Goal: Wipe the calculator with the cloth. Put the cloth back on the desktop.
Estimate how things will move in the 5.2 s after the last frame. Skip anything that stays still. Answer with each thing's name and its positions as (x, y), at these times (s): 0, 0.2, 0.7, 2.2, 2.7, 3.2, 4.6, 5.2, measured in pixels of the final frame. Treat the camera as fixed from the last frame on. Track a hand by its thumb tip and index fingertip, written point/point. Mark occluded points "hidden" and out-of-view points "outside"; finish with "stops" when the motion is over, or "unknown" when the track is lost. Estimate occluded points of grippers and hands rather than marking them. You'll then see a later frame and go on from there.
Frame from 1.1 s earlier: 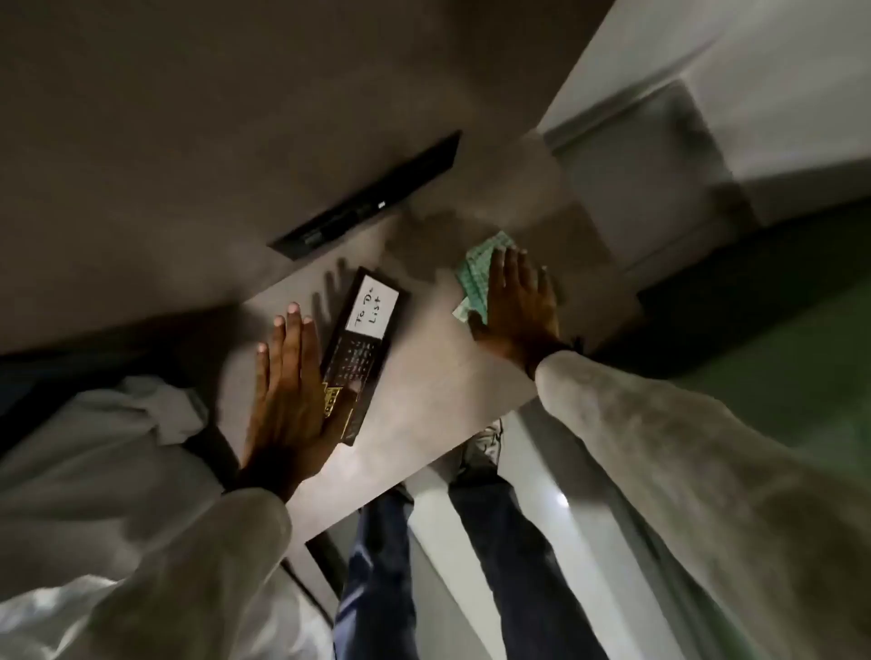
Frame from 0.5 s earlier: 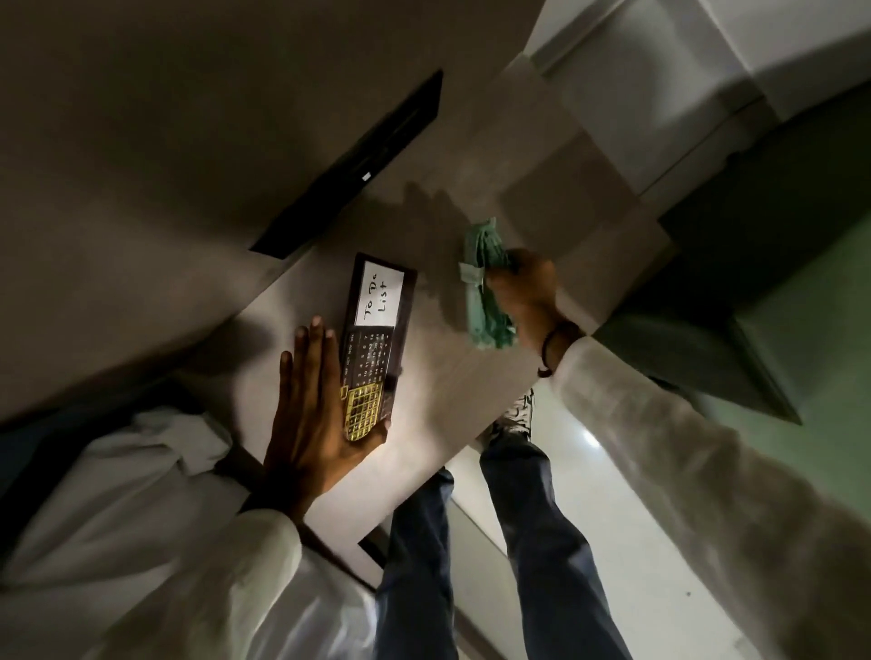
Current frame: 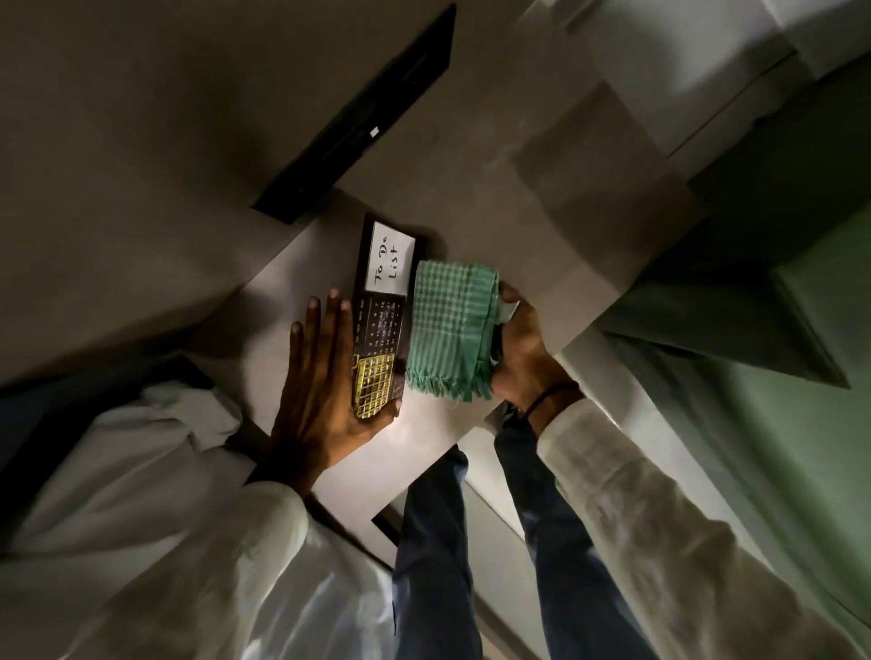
green checked cloth: (453, 329) (452, 322) (413, 317) (414, 327) (398, 324) (404, 320) (528, 165) (523, 170)
right hand: (497, 285)/(446, 301) (439, 308)/(435, 306) (401, 321)/(414, 312) (402, 329)/(409, 321) (390, 324)/(395, 324) (392, 319)/(399, 325) (540, 211)/(535, 171) (409, 207)/(422, 223)

